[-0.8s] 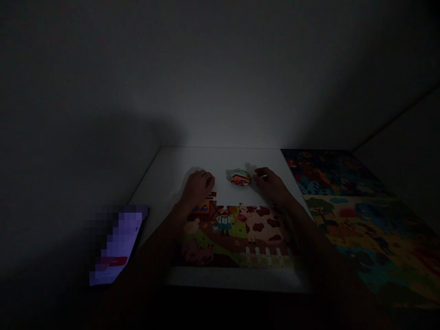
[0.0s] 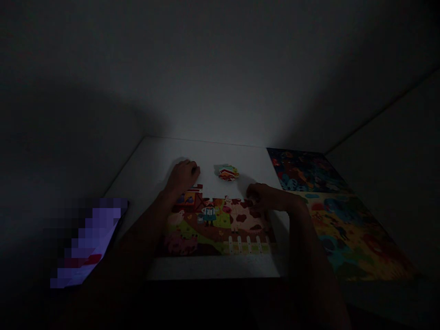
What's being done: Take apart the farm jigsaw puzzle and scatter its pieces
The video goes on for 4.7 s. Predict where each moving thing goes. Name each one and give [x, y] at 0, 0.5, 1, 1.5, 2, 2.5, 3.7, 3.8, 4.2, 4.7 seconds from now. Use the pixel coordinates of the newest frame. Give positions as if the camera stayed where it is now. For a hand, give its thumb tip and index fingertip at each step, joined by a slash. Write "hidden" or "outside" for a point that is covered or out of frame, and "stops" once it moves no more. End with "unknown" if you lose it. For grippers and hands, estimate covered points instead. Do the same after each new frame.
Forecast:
cow-spotted puzzle piece: [252, 204] [256, 204] [256, 202] [256, 201] [256, 201] [247, 186] [230, 172] stops
left hand: [197, 168]/[197, 172] [197, 168]/[197, 172] [198, 167]/[197, 171] [198, 168]/[198, 171] [197, 168]/[197, 171] [198, 168]/[197, 171] [187, 160]/[186, 166] [185, 160]/[183, 166] [188, 168]/[181, 176] [191, 175]/[183, 180]
right hand: [253, 211]/[249, 199] [255, 208]/[252, 204] [253, 202]/[251, 203] [253, 202]/[249, 201] [254, 202]/[250, 201] [245, 177]/[245, 177] [239, 170]/[241, 172] [242, 170]/[242, 171] stops

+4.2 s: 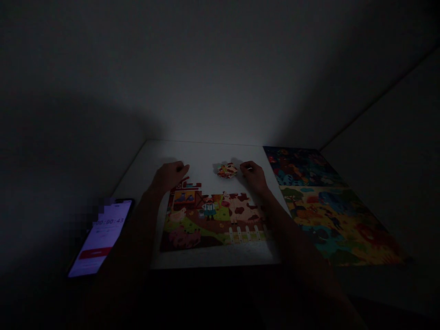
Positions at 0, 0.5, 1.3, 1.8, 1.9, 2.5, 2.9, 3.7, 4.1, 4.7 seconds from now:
red and pale green barn roof puzzle piece: [192, 185] [192, 185] [191, 178] [213, 169] [218, 167] [231, 169] [231, 168] [227, 169] stops
left hand: [189, 167]/[183, 175] [192, 174]/[184, 179] [194, 167]/[187, 175] [211, 158]/[209, 167] [215, 158]/[213, 165] [228, 162]/[227, 165] [230, 163]/[228, 164] [196, 174]/[194, 178] stops
right hand: [240, 167]/[241, 168] [240, 167]/[240, 169] [240, 168]/[240, 169] [241, 167]/[240, 167] [241, 167]/[240, 168] [241, 166]/[240, 167] [241, 167]/[239, 167] [239, 174]/[238, 176] [239, 205]/[237, 194] [240, 212]/[237, 196]

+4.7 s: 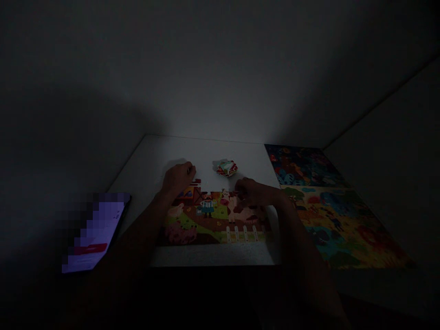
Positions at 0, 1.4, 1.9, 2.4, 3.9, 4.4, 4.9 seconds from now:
pink and brown cow back puzzle piece: [239, 196] [239, 196] [237, 174] [237, 167] [230, 166] stops
left hand: [193, 167]/[192, 173] [194, 168]/[193, 172] [194, 168]/[193, 171] [192, 166]/[192, 170] [186, 164]/[186, 171] [188, 164]/[186, 172] [190, 161]/[181, 178]
right hand: [239, 211]/[237, 194] [237, 200]/[234, 198] [238, 171]/[242, 172] [239, 162]/[242, 166] [233, 166]/[234, 163] [234, 165]/[234, 162] [236, 164]/[237, 161]

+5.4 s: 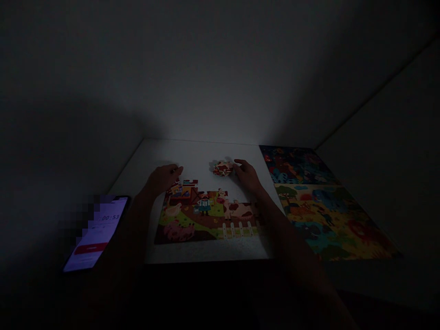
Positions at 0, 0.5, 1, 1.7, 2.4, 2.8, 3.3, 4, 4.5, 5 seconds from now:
dark red barn puzzle piece: [177, 182] [179, 180] [216, 164] [228, 167] [222, 166] stops
left hand: [183, 168]/[179, 177] [192, 170]/[180, 181] [223, 155]/[216, 163] [235, 158]/[230, 161] [197, 173]/[197, 175] [198, 174]/[196, 178] [198, 174]/[196, 179] [199, 174]/[197, 178] [205, 180]/[204, 181] [212, 196]/[210, 186]
right hand: [233, 164]/[233, 162] [235, 164]/[233, 161] [235, 164]/[233, 161] [235, 164]/[233, 160] [230, 171]/[230, 174] [220, 202]/[220, 190] [222, 203]/[221, 192] [220, 197]/[221, 191] [219, 190]/[217, 190] [218, 189]/[216, 190]

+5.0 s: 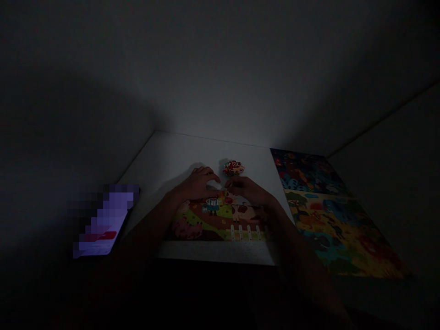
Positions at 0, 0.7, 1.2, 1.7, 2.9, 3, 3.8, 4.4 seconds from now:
cow head puzzle piece: [229, 194] [228, 193] [228, 191] [235, 169] stops
left hand: [221, 195]/[219, 185] [221, 195]/[221, 189] [220, 190]/[218, 188] [219, 186]/[218, 187] [218, 182]/[218, 185] stops
right hand: [227, 189]/[225, 190] [228, 186]/[226, 187] [229, 184]/[228, 183] [243, 165]/[245, 167] [243, 168]/[242, 168] [245, 168]/[244, 168] [255, 200]/[255, 203] [251, 200]/[256, 204]

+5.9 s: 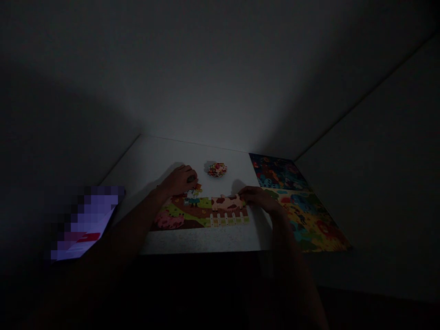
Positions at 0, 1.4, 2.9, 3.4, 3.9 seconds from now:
pink and brown cow body puzzle piece: [235, 202] [235, 201] [220, 194] [218, 179] [225, 167]
pink cow chest puzzle piece: [219, 203] [219, 203] [204, 192] [198, 185] [201, 184]
left hand: [196, 180]/[195, 181] [198, 179]/[196, 180] [206, 182]/[202, 185] [200, 185]/[202, 186] [201, 185]/[201, 186]
right hand: [241, 197]/[239, 197] [240, 195]/[238, 195] [219, 187]/[219, 187] [219, 172]/[220, 172] [228, 165]/[229, 166]

